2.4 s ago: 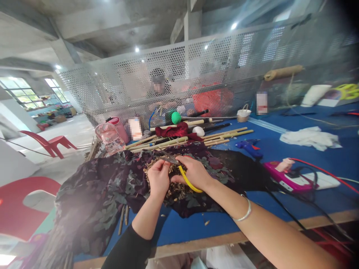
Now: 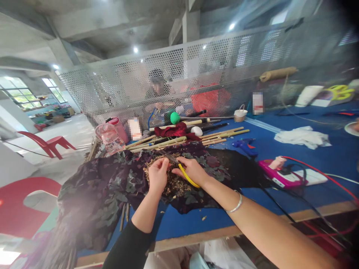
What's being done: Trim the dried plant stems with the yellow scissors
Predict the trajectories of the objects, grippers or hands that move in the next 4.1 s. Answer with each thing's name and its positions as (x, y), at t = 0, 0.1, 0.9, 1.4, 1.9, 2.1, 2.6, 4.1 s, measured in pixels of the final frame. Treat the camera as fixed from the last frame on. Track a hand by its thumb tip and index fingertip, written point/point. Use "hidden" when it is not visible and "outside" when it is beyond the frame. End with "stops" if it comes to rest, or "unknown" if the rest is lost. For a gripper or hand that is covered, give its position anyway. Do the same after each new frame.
yellow-handled scissors: (180, 167) (180, 166) (180, 168) (181, 165) (190, 154) (189, 156) (187, 157) (190, 155)
small dried plant stem: (167, 158) (166, 157) (171, 165) (171, 161) (162, 158) hidden hidden (176, 163)
left hand: (167, 159)/(170, 162) (167, 158)/(169, 161) (171, 163)/(174, 166) (172, 160)/(172, 161) (162, 156)/(162, 160) (159, 156)/(162, 159) (164, 161)/(163, 157) (177, 162)/(179, 164)
right hand: (173, 171)/(174, 164) (173, 171)/(175, 163) (171, 179)/(173, 159) (173, 174)/(174, 159) (182, 159)/(184, 153) (180, 160)/(183, 153) (179, 162)/(181, 155) (178, 163)/(178, 155)

